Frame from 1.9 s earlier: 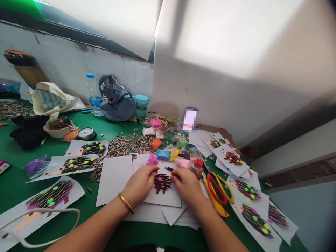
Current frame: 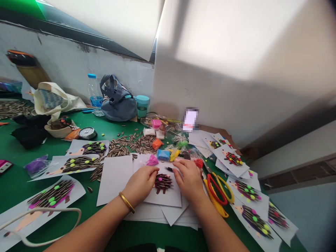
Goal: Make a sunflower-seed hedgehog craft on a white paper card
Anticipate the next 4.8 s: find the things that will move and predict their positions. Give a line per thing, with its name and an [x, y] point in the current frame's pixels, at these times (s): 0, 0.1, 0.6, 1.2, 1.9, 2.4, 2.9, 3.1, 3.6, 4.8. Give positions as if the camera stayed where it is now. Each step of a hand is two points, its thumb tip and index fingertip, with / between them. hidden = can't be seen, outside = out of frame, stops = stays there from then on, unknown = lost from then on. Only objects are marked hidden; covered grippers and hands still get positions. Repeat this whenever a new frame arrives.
yellow clay in clear plastic bag: [173, 156] [173, 156] [172, 155] [167, 177] [170, 176] [169, 178] [170, 178] [171, 177] [172, 175] [171, 173]
left hand: [155, 171]/[160, 170] [155, 170]/[160, 169] [154, 167]/[159, 165] [166, 177]/[163, 177] [159, 174]/[162, 174] [159, 177]/[165, 179] [168, 181]/[168, 178] [168, 183]/[166, 178] [161, 173]/[162, 168] [160, 167]/[162, 167]
right hand: [175, 169]/[173, 165] [174, 168]/[173, 162] [173, 161]/[170, 157] [169, 182]/[167, 173] [173, 181]/[168, 172] [172, 180]/[169, 177] [174, 179]/[170, 180] [172, 180]/[170, 174] [173, 181]/[173, 171] [173, 178]/[174, 173]

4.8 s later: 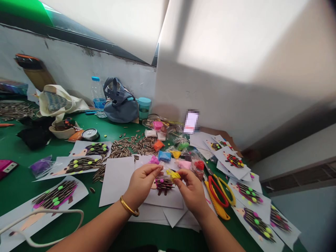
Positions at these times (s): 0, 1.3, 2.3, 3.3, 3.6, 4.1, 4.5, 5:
yellow clay in clear plastic bag: [173, 174] [173, 177] [174, 179] [174, 180] [174, 178] [177, 184] [173, 178] [172, 178]
left hand: [162, 168]/[164, 169] [164, 173]/[168, 175] [171, 184]/[176, 176] [167, 174]/[167, 185] [164, 175]/[167, 176] [170, 181]/[171, 186] [164, 173]/[163, 177] [164, 171]/[165, 171]
right hand: [175, 179]/[175, 175] [178, 177]/[175, 170] [173, 180]/[172, 176] [170, 184]/[170, 178] [175, 180]/[173, 182] [172, 183]/[169, 184] [172, 184]/[171, 170] [169, 188]/[171, 168]

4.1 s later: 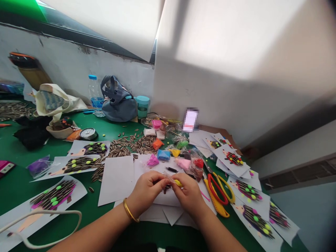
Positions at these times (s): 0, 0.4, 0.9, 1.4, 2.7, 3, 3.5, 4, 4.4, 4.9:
yellow clay in clear plastic bag: [176, 183] [172, 177] [171, 177] [174, 176] [171, 180] [168, 182] [168, 184] [166, 183] [175, 180] [178, 175]
left hand: [169, 179]/[170, 185] [163, 172]/[162, 176] [163, 169]/[164, 170] [165, 172]/[161, 174] [168, 179]/[170, 179] [166, 176]/[166, 180] [167, 177]/[169, 180] [170, 180]/[167, 180] [175, 191]/[173, 177] [167, 175]/[163, 173]
right hand: [171, 182]/[168, 182] [171, 182]/[170, 169] [168, 186]/[170, 167] [171, 184]/[172, 168] [169, 183]/[167, 188] [170, 183]/[167, 187] [170, 184]/[170, 189] [167, 184]/[167, 184] [182, 180]/[179, 184] [181, 178]/[181, 168]

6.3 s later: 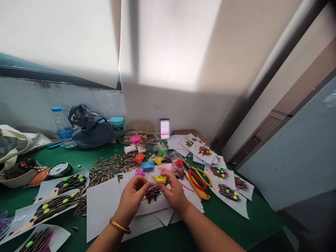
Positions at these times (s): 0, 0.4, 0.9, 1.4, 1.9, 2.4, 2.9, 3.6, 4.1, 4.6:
yellow clay in clear plastic bag: [159, 180] [157, 181] [158, 181] [157, 181] [156, 182] [157, 184] [157, 188] stops
left hand: [152, 182]/[147, 184] [151, 183]/[145, 188] [154, 189]/[153, 178] [152, 186]/[153, 180] [152, 183]/[157, 178] [153, 184]/[156, 180] [156, 188]/[154, 188] [156, 188]/[155, 189] [154, 185]/[155, 188] [157, 189]/[155, 191]
right hand: [161, 185]/[161, 176] [159, 187]/[158, 174] [162, 186]/[160, 172] [163, 184]/[159, 172] [157, 193]/[162, 164] [157, 189]/[158, 184] [155, 193]/[157, 189] [157, 191]/[158, 187] stops

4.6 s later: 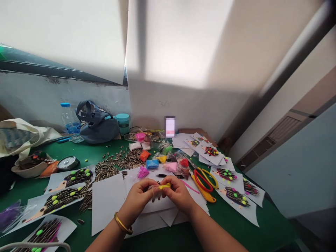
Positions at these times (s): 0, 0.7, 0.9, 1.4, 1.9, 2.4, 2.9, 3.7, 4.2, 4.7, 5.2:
left hand: [162, 188]/[160, 190] [161, 186]/[161, 188] [162, 189]/[163, 188] [155, 182]/[154, 185] [154, 186]/[162, 181] [157, 186]/[162, 183] [155, 184]/[163, 178] [157, 188]/[167, 181] [155, 188]/[164, 179] [157, 186]/[164, 179] [153, 189]/[163, 178]
right hand: [163, 190]/[163, 187] [165, 185]/[163, 185] [167, 183]/[163, 186] [168, 180]/[165, 181] [169, 181]/[166, 180] [167, 182]/[164, 181] [165, 185]/[164, 178] [168, 182]/[163, 180] [165, 187]/[164, 176] [163, 187]/[161, 179] [165, 184]/[164, 180]

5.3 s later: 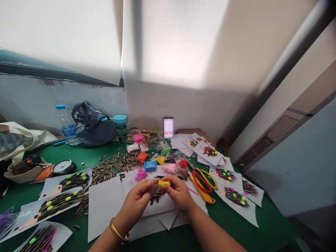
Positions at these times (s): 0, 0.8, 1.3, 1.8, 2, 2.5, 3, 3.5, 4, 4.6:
left hand: [152, 190]/[161, 180] [157, 189]/[161, 190] [155, 186]/[157, 183] [154, 186]/[157, 187] [153, 186]/[156, 184] [154, 187]/[158, 183] [156, 188]/[160, 187] [154, 187]/[157, 183] [160, 191]/[162, 189] [158, 191]/[161, 188]
right hand: [164, 187]/[162, 182] [162, 189]/[160, 187] [162, 190]/[161, 185] [163, 188]/[162, 186] [163, 188]/[162, 186] [174, 173]/[171, 163] [161, 188]/[161, 187] [159, 193]/[161, 186] [164, 193]/[163, 192] [160, 190]/[163, 189]

